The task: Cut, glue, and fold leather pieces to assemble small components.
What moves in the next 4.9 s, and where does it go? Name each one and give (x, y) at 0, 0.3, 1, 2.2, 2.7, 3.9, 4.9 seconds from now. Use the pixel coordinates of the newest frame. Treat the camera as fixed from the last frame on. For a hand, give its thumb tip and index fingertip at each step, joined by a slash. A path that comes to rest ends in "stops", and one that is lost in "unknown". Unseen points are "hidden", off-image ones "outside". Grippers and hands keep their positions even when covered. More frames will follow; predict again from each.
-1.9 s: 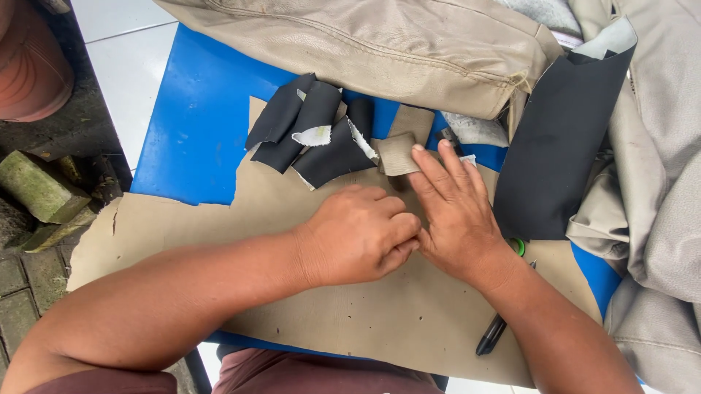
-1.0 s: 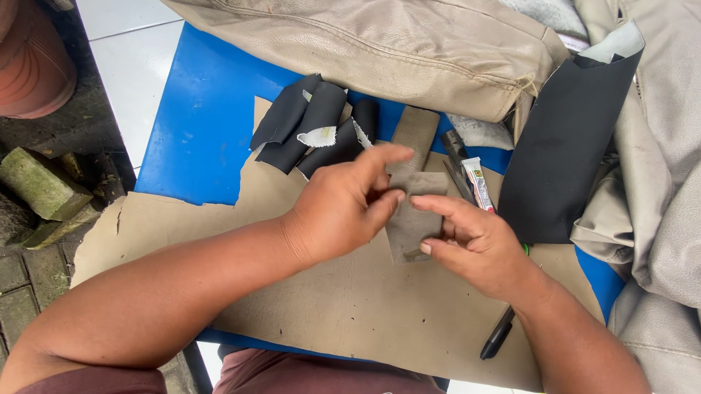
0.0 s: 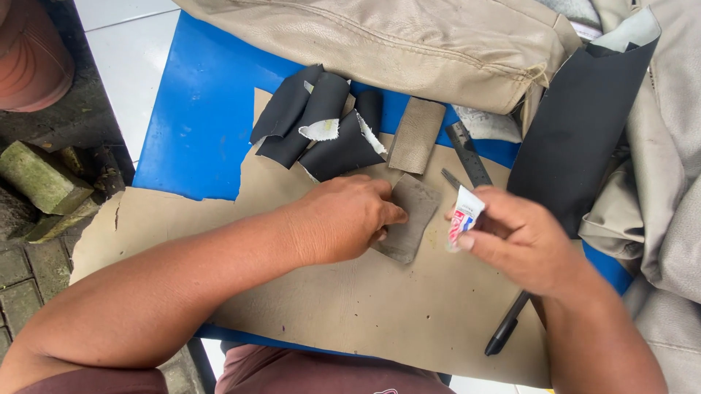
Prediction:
small tan leather piece: (407, 218) (405, 212) (406, 210) (408, 229) (419, 198) (443, 203) (432, 225)
white glue tube: (463, 218) (421, 240) (401, 252) (505, 174) stops
left hand: (381, 231)/(402, 219) (376, 232)/(394, 224) (376, 232)/(395, 222) (397, 208)/(395, 182) (393, 175)/(389, 177) (414, 196)/(409, 199) (431, 230)/(429, 228)
right hand: (457, 240)/(448, 222) (405, 245)/(405, 230) (406, 249)/(397, 246) (445, 232)/(435, 208) (461, 203)/(455, 181) (446, 213)/(455, 183) (446, 230)/(445, 219)

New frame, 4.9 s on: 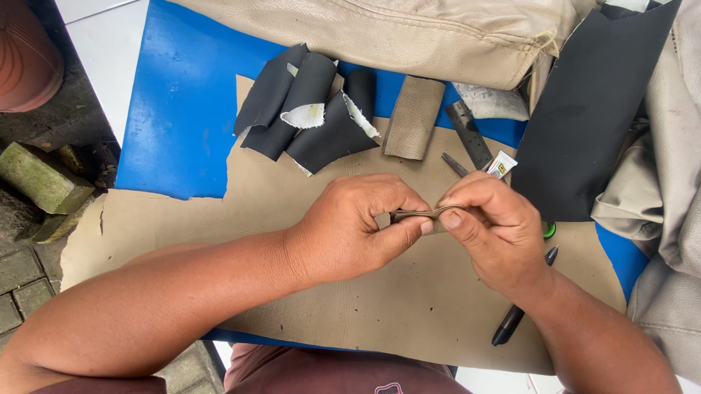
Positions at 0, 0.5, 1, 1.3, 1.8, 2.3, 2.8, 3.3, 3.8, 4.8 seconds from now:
small tan leather piece: (429, 218) (432, 218) (440, 206) (439, 200) (432, 199) (422, 193) (393, 114) (393, 122) stops
larger tan leather piece: (414, 117) (414, 117) (414, 117) (414, 117) (414, 117) (414, 117) (414, 117) (414, 117) (413, 160) (448, 151)
left hand: (428, 223)/(426, 221) (423, 220)/(421, 225) (419, 193)/(412, 204) (419, 208)/(415, 211) (415, 204)/(423, 185) (400, 215)/(400, 192) (396, 237)/(392, 220) (396, 230)/(391, 215) (413, 187)/(405, 188) (417, 201)/(413, 187)
right hand: (445, 221)/(444, 210) (440, 229)/(430, 207) (442, 226)/(439, 199) (447, 211)/(447, 188) (432, 216)/(437, 182) (442, 190)/(466, 144) (433, 147)/(438, 121) (425, 155)/(428, 150) (443, 176)/(443, 178) (494, 162)/(493, 163)

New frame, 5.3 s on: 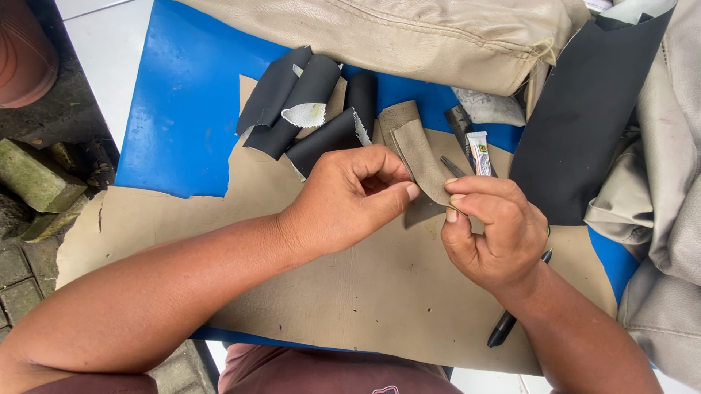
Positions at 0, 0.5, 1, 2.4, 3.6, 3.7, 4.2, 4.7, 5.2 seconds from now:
larger tan leather piece: (422, 173) (447, 169) (417, 226) (407, 254) stops
white glue tube: (479, 154) (479, 154) (479, 154) (427, 223) (414, 215) (431, 213) (430, 216) (449, 209) (457, 171)
left hand: (411, 188)/(410, 188) (400, 205)/(405, 215) (407, 197)/(414, 158) (373, 215)/(384, 192) (369, 213)/(373, 199) (369, 214)/(372, 199) (370, 213)/(371, 201) (365, 208)/(372, 203) (367, 211)/(370, 210)
right hand: (454, 202)/(458, 203) (495, 165)/(491, 163) (459, 191)/(454, 194) (409, 227)/(414, 212) (402, 217)/(407, 206) (419, 216)/(422, 205) (421, 221)/(421, 208) (443, 218)/(441, 203) (461, 195)/(470, 153)

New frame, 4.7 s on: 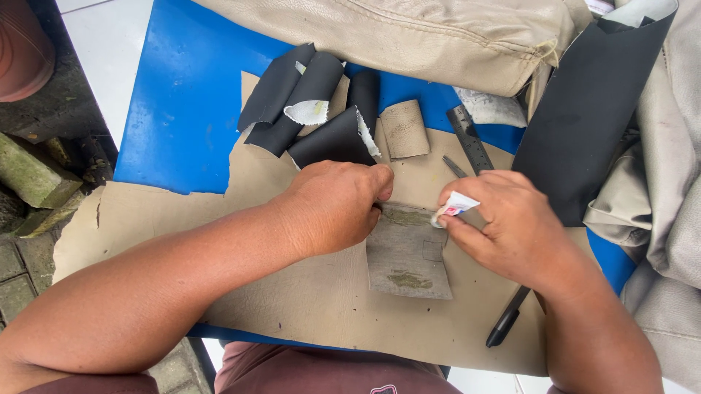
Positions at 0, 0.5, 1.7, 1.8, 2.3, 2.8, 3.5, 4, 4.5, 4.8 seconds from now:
larger tan leather piece: (409, 251) (410, 252) (414, 223) (414, 219) (427, 219) (428, 201) (426, 207) (440, 223) (432, 200) (430, 191)
white glue tube: (455, 208) (461, 170) (467, 166) stops
left hand: (369, 207)/(375, 202) (370, 210)/(373, 209) (381, 196)/(380, 194) (382, 200)/(382, 197) (395, 211)/(399, 207) (414, 212)/(419, 183) (430, 223)/(434, 176) (435, 209)/(441, 215) (421, 209)/(435, 184) (412, 189)/(403, 117)
right hand: (447, 218)/(445, 203) (465, 195)/(475, 153) (446, 242)/(457, 243) (454, 220)/(463, 226) (473, 189)/(479, 196) (483, 185)/(487, 196) (453, 208)/(460, 203) (454, 217)/(448, 212) (450, 218)/(462, 186) (452, 195)/(458, 200)

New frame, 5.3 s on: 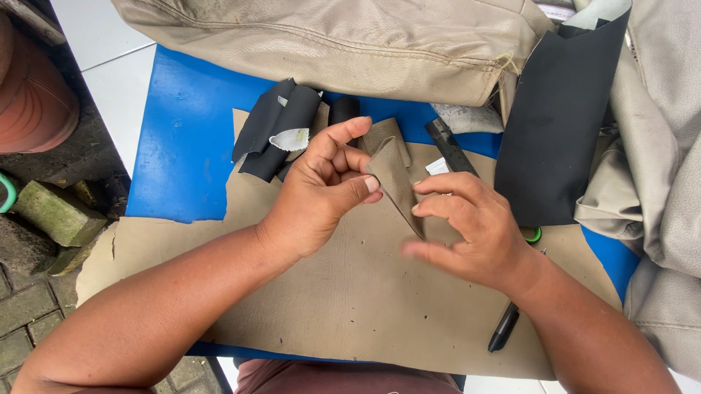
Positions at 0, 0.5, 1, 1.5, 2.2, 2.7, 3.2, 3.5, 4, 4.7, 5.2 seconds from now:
larger tan leather piece: (395, 186) (407, 206) (416, 194) (404, 184) (398, 216) (397, 210) (398, 210) (398, 207) (397, 206) stops
white glue tube: (438, 169) (438, 169) (438, 169) (438, 169) (438, 169) (438, 169) (438, 169) (438, 169) (441, 182) (412, 215) (422, 210)
left hand: (375, 184)/(367, 125) (383, 224)/(402, 172) (370, 215)/(386, 163) (364, 224)/(372, 193) (364, 249)/(355, 248) (361, 226)/(352, 232) (375, 246)/(380, 248) (371, 247)/(383, 241) (380, 264)/(396, 243) (413, 327)/(405, 237) (411, 320)/(410, 242)
right hand: (418, 227)/(416, 207) (436, 204)/(429, 208) (475, 174)/(484, 152) (422, 223)/(433, 232) (429, 248)/(434, 244) (425, 235)/(417, 236) (428, 241)/(411, 230) (429, 238)/(406, 225) (448, 203)/(448, 178) (406, 227)/(412, 205) (413, 216)/(416, 203)

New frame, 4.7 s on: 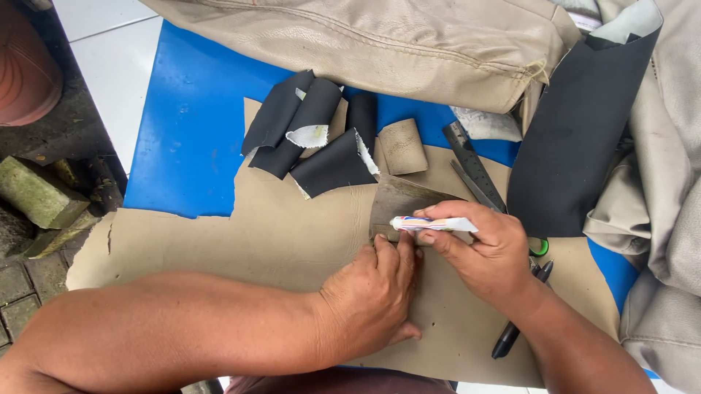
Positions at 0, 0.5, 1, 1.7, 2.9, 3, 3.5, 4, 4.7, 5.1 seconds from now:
larger tan leather piece: (403, 207) (403, 209) (404, 207) (412, 212) (415, 194) (417, 201) (415, 220) (417, 222) (409, 235) (412, 235)
white glue tube: (433, 224) (444, 220) (443, 221) (488, 215) (499, 194) stops
left hand: (418, 334)/(416, 244) (417, 327)/(422, 249) (418, 320)/(420, 248) (397, 262)/(417, 248) (394, 236)/(389, 232) (395, 233)/(387, 229) (391, 230)/(381, 235) (394, 226)/(393, 213) (370, 246)/(364, 261) (380, 241)/(376, 234)
right hand: (423, 235)/(430, 212) (431, 225)/(434, 211) (430, 227)/(432, 211) (474, 222)/(494, 173) (430, 230)/(424, 226) (431, 228)/(425, 225) (432, 230)/(428, 229) (431, 231)/(431, 201) (433, 238)/(424, 236) (438, 240)/(437, 234)

